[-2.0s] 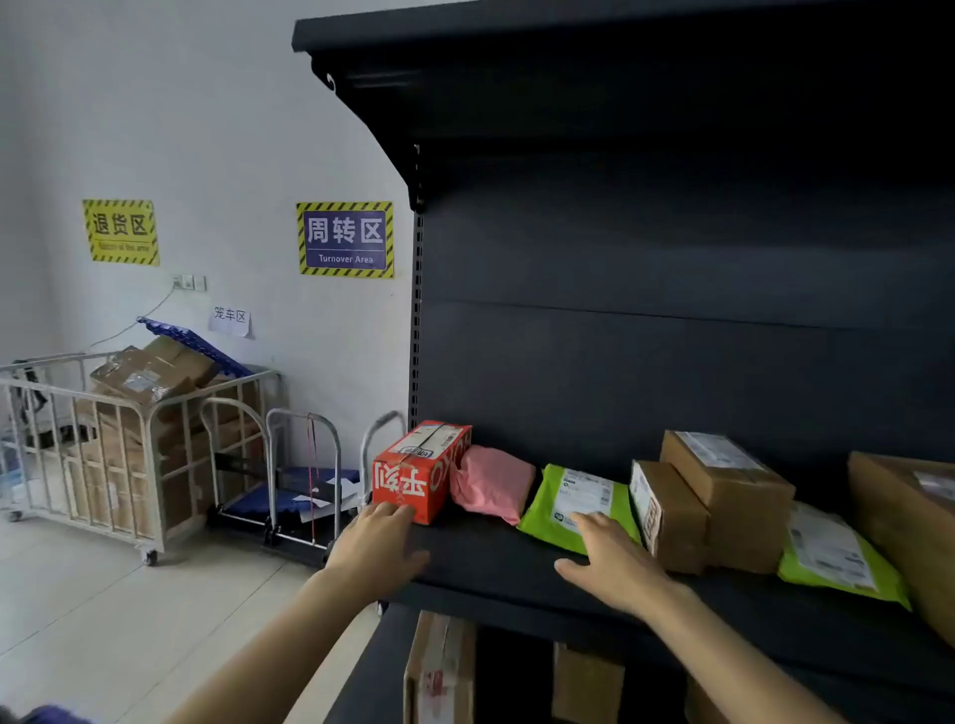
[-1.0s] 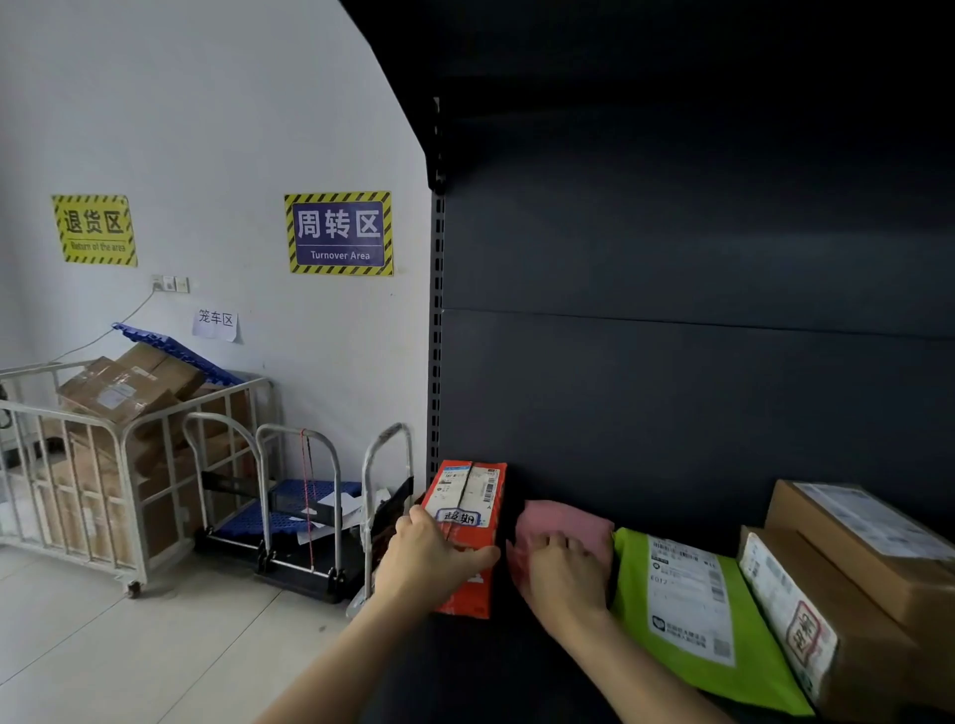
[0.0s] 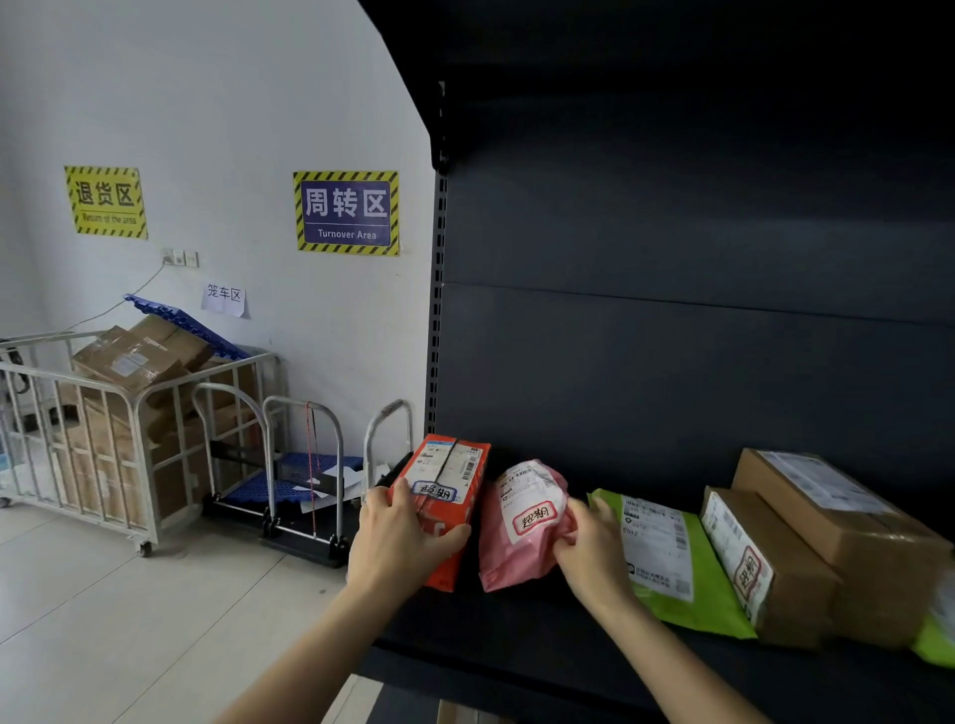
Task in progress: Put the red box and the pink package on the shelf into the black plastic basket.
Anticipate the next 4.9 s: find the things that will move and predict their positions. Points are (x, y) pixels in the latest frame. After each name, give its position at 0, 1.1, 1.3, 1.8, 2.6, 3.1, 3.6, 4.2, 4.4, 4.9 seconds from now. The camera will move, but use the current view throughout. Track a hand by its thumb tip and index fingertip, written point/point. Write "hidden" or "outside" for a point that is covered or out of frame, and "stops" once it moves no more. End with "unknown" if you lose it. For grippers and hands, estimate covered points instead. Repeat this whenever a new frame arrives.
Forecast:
red box: (443, 500) (476, 481) (482, 491) (475, 543) (7, 709) outside hidden outside outside outside
puffy pink package: (522, 522) (552, 489) (568, 498) (584, 543) (194, 647) outside outside outside outside outside
left hand: (466, 520)/(406, 477) (466, 526)/(447, 461) (482, 528)/(444, 468) (453, 583)/(420, 519) outside outside unknown
right hand: (561, 541)/(559, 505) (549, 508)/(544, 475) (564, 516)/(560, 483) (565, 556)/(595, 488) (242, 620)/(274, 532) outside outside outside outside outside

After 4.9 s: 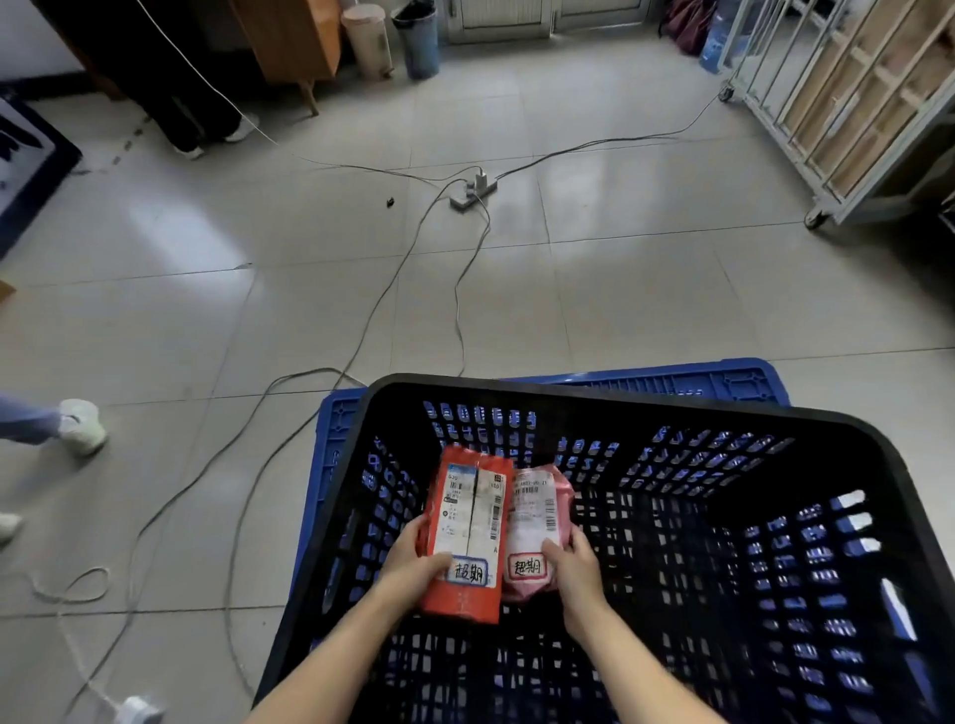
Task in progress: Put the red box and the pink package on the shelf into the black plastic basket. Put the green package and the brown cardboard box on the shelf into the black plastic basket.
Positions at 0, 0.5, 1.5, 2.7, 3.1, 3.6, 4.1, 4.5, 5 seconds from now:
red box: (469, 531) (446, 535) outside hidden hidden hidden hidden hidden hidden
puffy pink package: (536, 528) (524, 532) outside hidden hidden hidden hidden hidden hidden
left hand: (453, 562)/(430, 520) (432, 549)/(418, 499) (478, 653)/(449, 486) unknown
right hand: (543, 548)/(542, 525) (542, 543)/(552, 543) (660, 709)/(739, 589) unknown

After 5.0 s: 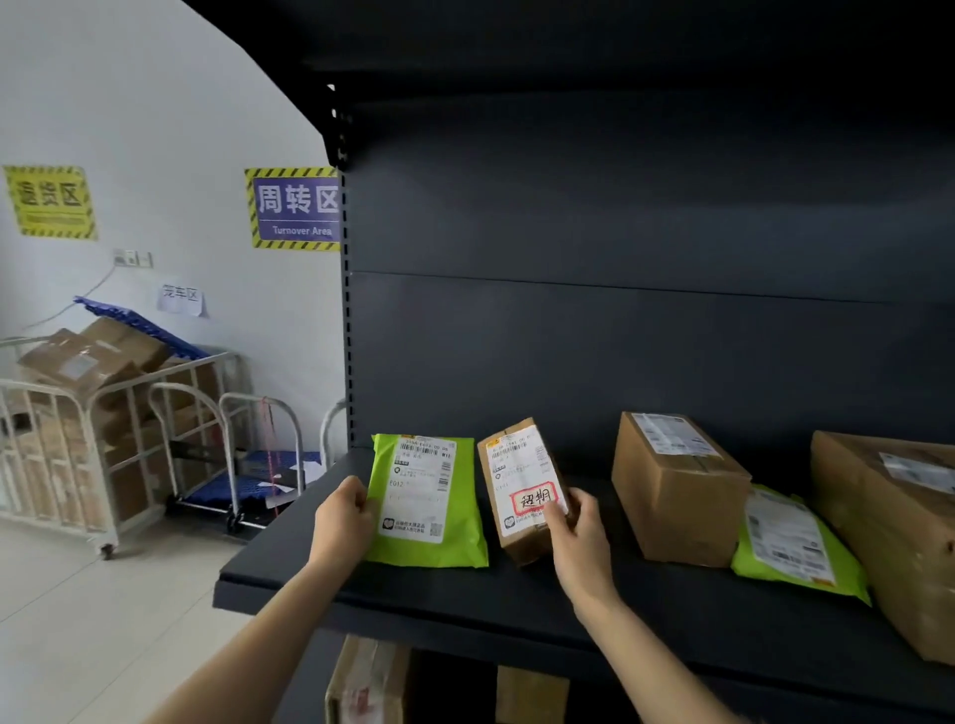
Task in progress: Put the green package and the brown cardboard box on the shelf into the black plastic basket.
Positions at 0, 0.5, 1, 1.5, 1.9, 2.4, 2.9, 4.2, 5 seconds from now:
green package: (424, 500) (393, 519) (379, 513) stops
small brown box with red-stamped label: (524, 488) (514, 488) (567, 470) (548, 479) (509, 462) (523, 427) (743, 498) (785, 507) (744, 487)
medium brown box with top label: (679, 485) (679, 485) (679, 485) (663, 484) (603, 496) (578, 490) stops
smaller green package: (797, 543) (797, 543) (797, 543) (797, 543) (797, 543) (797, 543) (809, 543) (765, 573) (765, 573)
large taped cardboard box: (895, 530) (895, 530) (895, 530) (895, 530) (895, 530) (895, 530) (895, 530) outside (927, 528)
left hand: (356, 508)/(358, 510) (343, 504)/(341, 483) (555, 475)/(536, 463) (547, 487)/(519, 458) (509, 469)/(483, 448) (511, 421)/(495, 405) (755, 498)/(712, 457) (831, 498)/(760, 486) (784, 489)/(720, 471)
right hand: (546, 500)/(564, 486) (537, 505)/(550, 490) (597, 495)/(610, 476) (653, 455)/(693, 423) (578, 489)/(621, 448) (671, 519)/(695, 494) (818, 596)/(823, 532) outside outside

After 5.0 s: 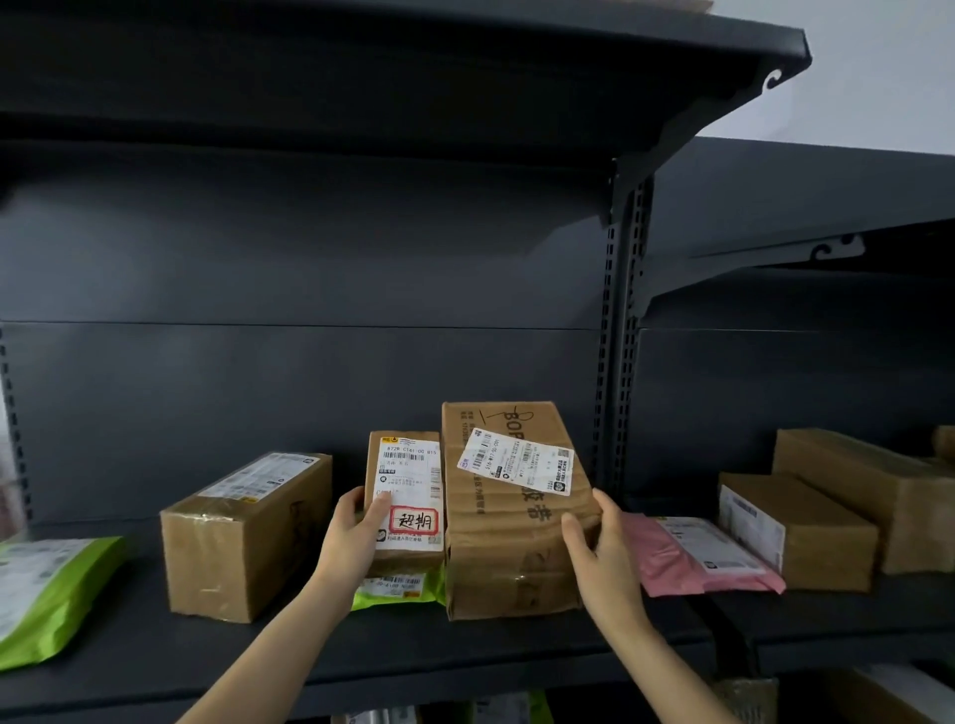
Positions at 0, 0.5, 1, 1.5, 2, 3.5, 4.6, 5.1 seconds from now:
small brown box with red-stamped label: (406, 496) (375, 502) (416, 510) (584, 555) (687, 569) (743, 522) (768, 486) (917, 504)
flat pink mailer: (698, 554) (698, 554) (698, 554) (698, 554) (710, 551) (723, 563) stops
small brown box with white label: (794, 530) (794, 530) (794, 530) (794, 530) (794, 530) (821, 523) (832, 507) (832, 507)
long brown box with red-stamped label: (868, 490) (868, 490) (868, 490) (868, 490) (868, 490) (868, 490) (862, 501) (889, 520)
left hand: (388, 494)/(364, 486) (354, 495)/(338, 484) (391, 501)/(379, 484) (566, 545)/(547, 521) (676, 562)/(645, 550) (743, 520)/(700, 513) (761, 479)/(731, 469) (915, 504)/(881, 493)
right hand: (563, 515)/(587, 484) (558, 501)/(580, 488) (595, 559)/(615, 528) (702, 593)/(712, 551) (716, 584)/(685, 547) (870, 548)/(851, 517) (881, 484)/(900, 452) outside/(947, 466)

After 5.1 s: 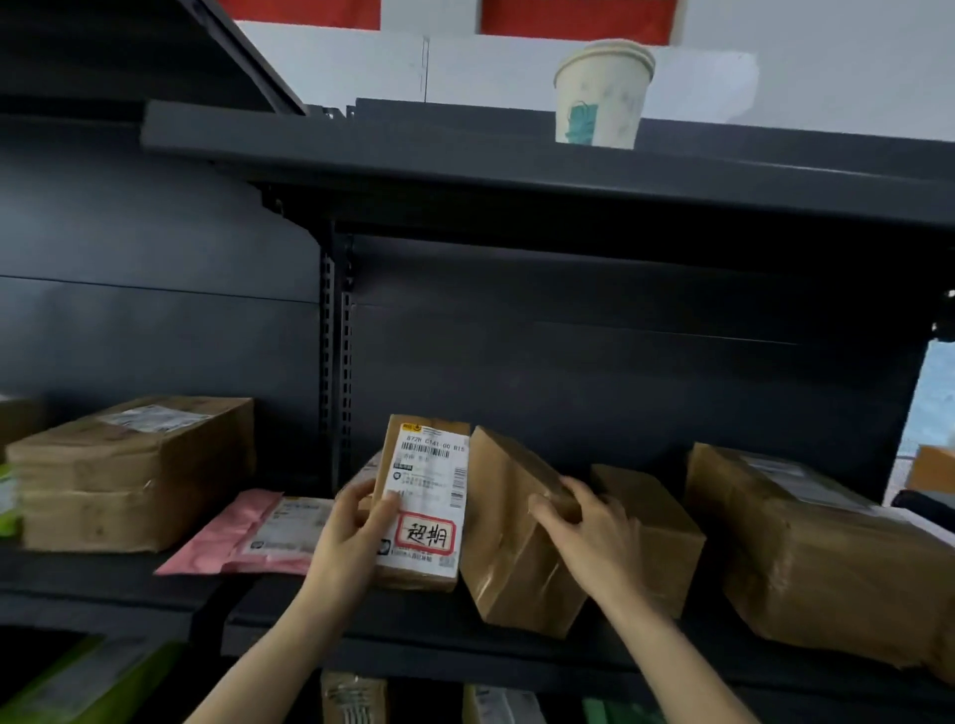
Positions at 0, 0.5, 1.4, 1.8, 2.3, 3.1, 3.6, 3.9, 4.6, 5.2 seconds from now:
small brown box with red-stamped label: (422, 500) (407, 531) (409, 546) (421, 554) (426, 566) (439, 564) (452, 552) (457, 533) (452, 544) (457, 561)
long brown box with red-stamped label: (518, 530) (530, 543) (536, 550) (549, 566) (562, 551) (553, 539) (557, 572) (559, 574) (568, 572) (578, 585)
left hand: (398, 497)/(393, 484) (388, 523)/(381, 509) (389, 537)/(379, 519) (400, 542)/(389, 527) (406, 556)/(394, 539) (420, 553)/(407, 540) (435, 542)/(416, 528) (439, 521)/(420, 512) (437, 547)/(419, 524) (441, 561)/(436, 536)
right hand: (532, 495)/(558, 473) (578, 510)/(596, 497) (509, 599)/(528, 512) (507, 641)/(531, 522) (539, 706)/(534, 581) (556, 516)/(604, 492) (616, 555)/(606, 572) (595, 548)/(614, 522) (595, 653)/(625, 561) (617, 674)/(649, 581)

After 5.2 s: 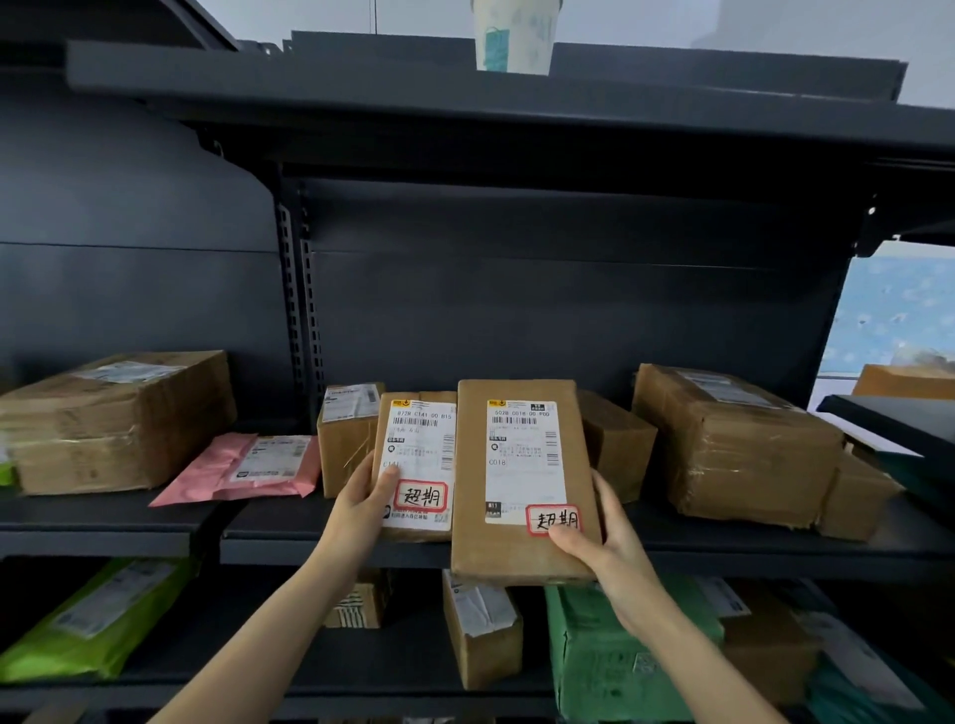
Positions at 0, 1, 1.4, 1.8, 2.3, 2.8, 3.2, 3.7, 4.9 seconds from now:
small brown box with red-stamped label: (416, 464) (191, 522) outside hidden hidden hidden hidden hidden outside
long brown box with red-stamped label: (524, 479) (341, 504) outside hidden hidden outside outside outside outside
left hand: (400, 463)/(398, 447) (153, 529)/(168, 505) outside unknown
right hand: (543, 532)/(575, 464) (398, 534)/(412, 456) outside outside unknown

